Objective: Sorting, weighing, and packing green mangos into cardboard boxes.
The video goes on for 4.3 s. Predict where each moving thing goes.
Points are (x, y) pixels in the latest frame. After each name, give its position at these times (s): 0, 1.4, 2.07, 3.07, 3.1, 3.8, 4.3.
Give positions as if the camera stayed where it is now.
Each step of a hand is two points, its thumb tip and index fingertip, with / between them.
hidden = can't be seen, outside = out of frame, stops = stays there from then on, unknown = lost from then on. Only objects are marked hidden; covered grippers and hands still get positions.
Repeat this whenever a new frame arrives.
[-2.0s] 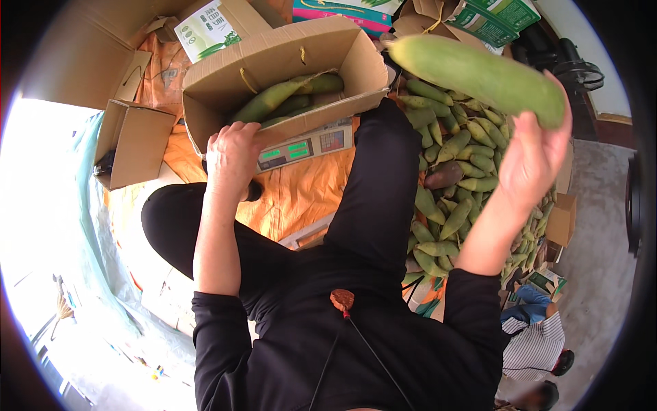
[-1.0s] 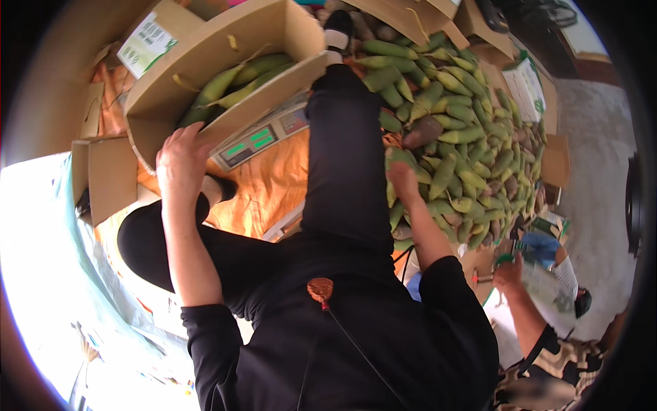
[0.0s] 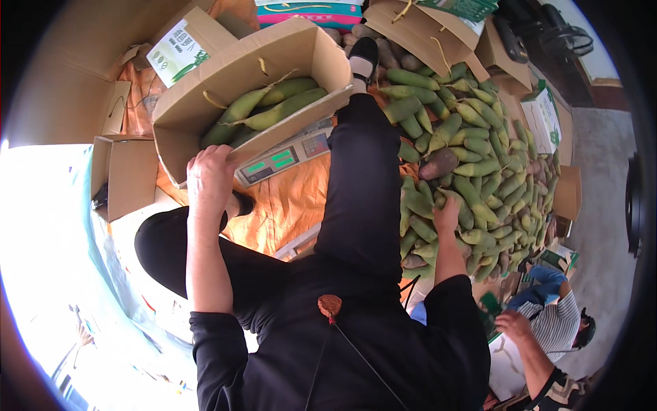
slender green radish: (442, 200) (241, 134) stops
thick green radish: hidden hidden (419, 190) (413, 190) (413, 190) (421, 198) (447, 176)
left hand: (232, 165)/(228, 151) (200, 139)/(195, 129) (210, 138)/(208, 130) (217, 137)/(213, 132) (218, 137)/(213, 131) (218, 142)/(215, 135) (230, 140)/(224, 135)
right hand: (435, 210)/(447, 197) (326, 89)/(329, 68) (403, 201)/(403, 198) (412, 200)/(421, 189) (413, 199)/(421, 187) (405, 201)/(415, 182) (452, 175)/(465, 170)

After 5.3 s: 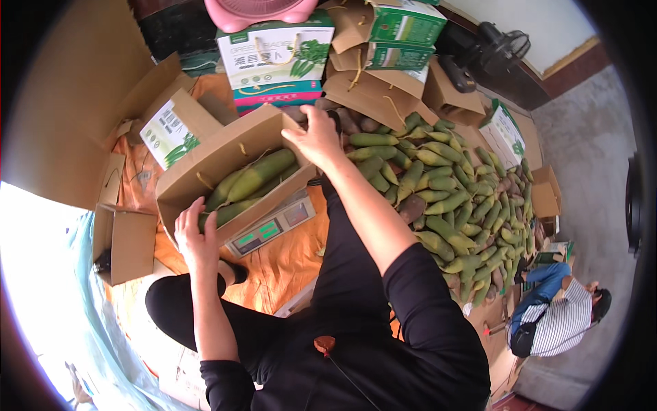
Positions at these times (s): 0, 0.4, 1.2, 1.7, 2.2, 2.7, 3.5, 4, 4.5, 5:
open cardboard gift box with yellow cord handles: (236, 180) (237, 180) (235, 179) (175, 214) (172, 352) (226, 386) (217, 393) stops
left hand: (210, 216)/(199, 201) (169, 213)/(148, 196) (181, 222)/(174, 229) (147, 267)/(146, 270) (192, 399)/(192, 402) outside (151, 339)/(153, 344) (257, 197)/(253, 197) (243, 202)/(241, 204) (241, 203)/(239, 205)
right hand: (285, 133)/(305, 110) (297, 149)/(307, 145) (305, 141)/(317, 142) (231, 156)/(245, 152) (179, 303)/(184, 297) (202, 344)/(205, 335) (309, 149)/(312, 154) (384, 99)/(385, 103) outside outside

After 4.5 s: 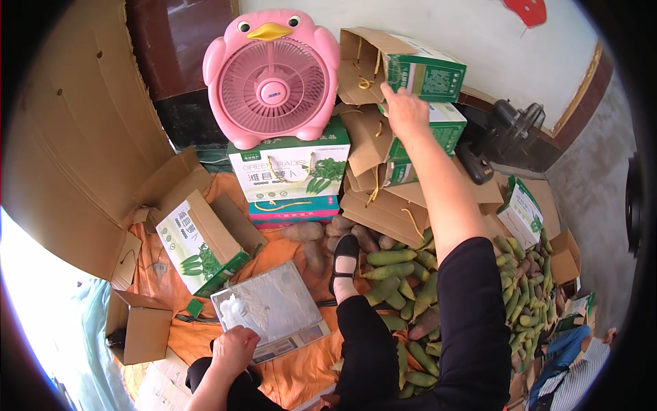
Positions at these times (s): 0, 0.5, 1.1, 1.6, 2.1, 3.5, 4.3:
green and white cardboard gift box: (400, 67) (401, 72) (453, 104) (521, 204) (460, 335) (249, 310) (247, 320)
left hand: (257, 339)/(255, 339) (254, 340)/(252, 340) (249, 340)/(247, 337) (242, 345)/(240, 343) (233, 355)/(231, 353) (215, 363)/(208, 351) (189, 344)/(179, 334)
right hand: (395, 101)/(388, 89) (432, 92)/(431, 95) (518, 149)/(521, 147) (605, 185)/(605, 190) (495, 280)/(500, 279) (300, 303)/(299, 301) (293, 334)/(290, 331)

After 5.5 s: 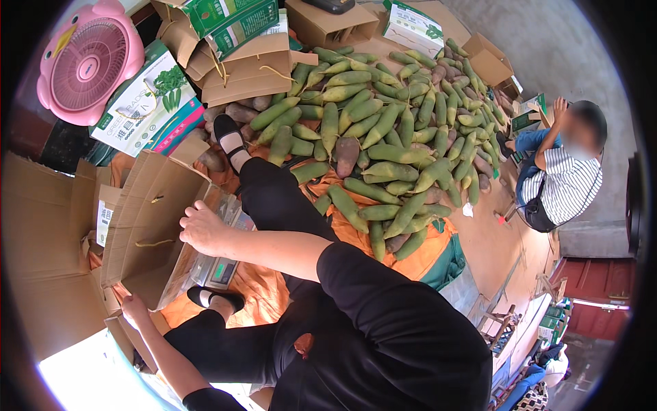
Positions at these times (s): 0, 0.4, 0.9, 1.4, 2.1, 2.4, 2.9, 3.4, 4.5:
long green radish: (406, 214) (406, 214) (406, 214) (406, 214) (406, 214) (406, 214) (406, 214) (410, 212) (382, 212)
left hand: (133, 294)/(134, 298) (136, 298)/(135, 301) (135, 298)/(135, 301) (135, 298)/(137, 301) (135, 299)/(136, 302) (129, 288)/(124, 294) (161, 284)/(146, 267) (181, 282)/(161, 268) (188, 272)/(184, 266)
right hand: (190, 239)/(194, 241) (188, 240)/(192, 243) (189, 241)/(193, 244) (192, 240)/(195, 243) (190, 241)/(194, 244) (181, 241)/(178, 239) (340, 190)/(339, 188) (400, 218)/(414, 218) (392, 217)/(393, 196)

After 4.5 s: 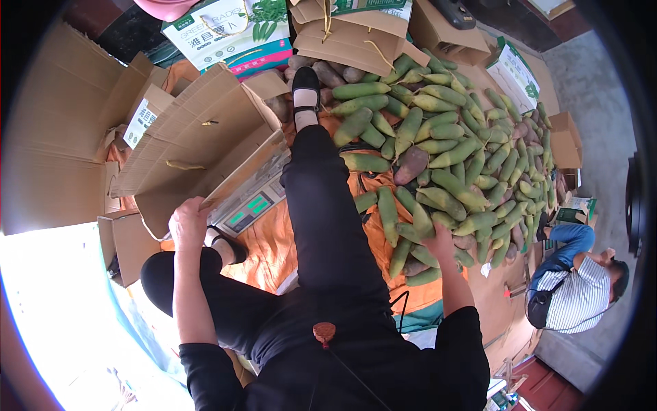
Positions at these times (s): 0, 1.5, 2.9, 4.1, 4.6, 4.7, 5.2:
long green radish: (416, 234) (237, 172) stops
long green radish: (459, 191) (459, 191) (377, 85) (255, 143) (238, 157) stops
right hand: (423, 243)/(432, 224) (403, 140)/(404, 140) (419, 96)/(444, 66) (205, 157)/(207, 155) (359, 142)/(361, 135) (385, 181)/(386, 177) (385, 212)/(392, 203)

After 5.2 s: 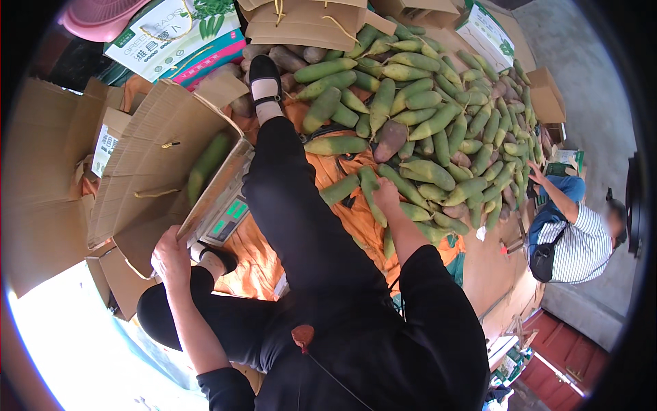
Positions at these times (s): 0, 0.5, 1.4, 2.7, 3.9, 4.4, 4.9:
pale-tipped green radish: (373, 194) (372, 180) (281, 56) (198, 195) stops
tapered green radish: (428, 174) (428, 174) hidden (432, 170) (403, 133) (207, 116) (183, 187)
left hand: (181, 239)/(180, 230) (187, 238)/(186, 232) (188, 235)/(191, 230) (186, 234)/(183, 225) (189, 237)/(190, 231) (192, 234)/(194, 229) (184, 234)/(188, 233)
right hand: (374, 192)/(379, 181) (366, 192)/(381, 176) (260, 102)/outside (408, 145)/(412, 140) (398, 145)/(408, 124) (161, 159)/(172, 109) (250, 110)/(248, 93)

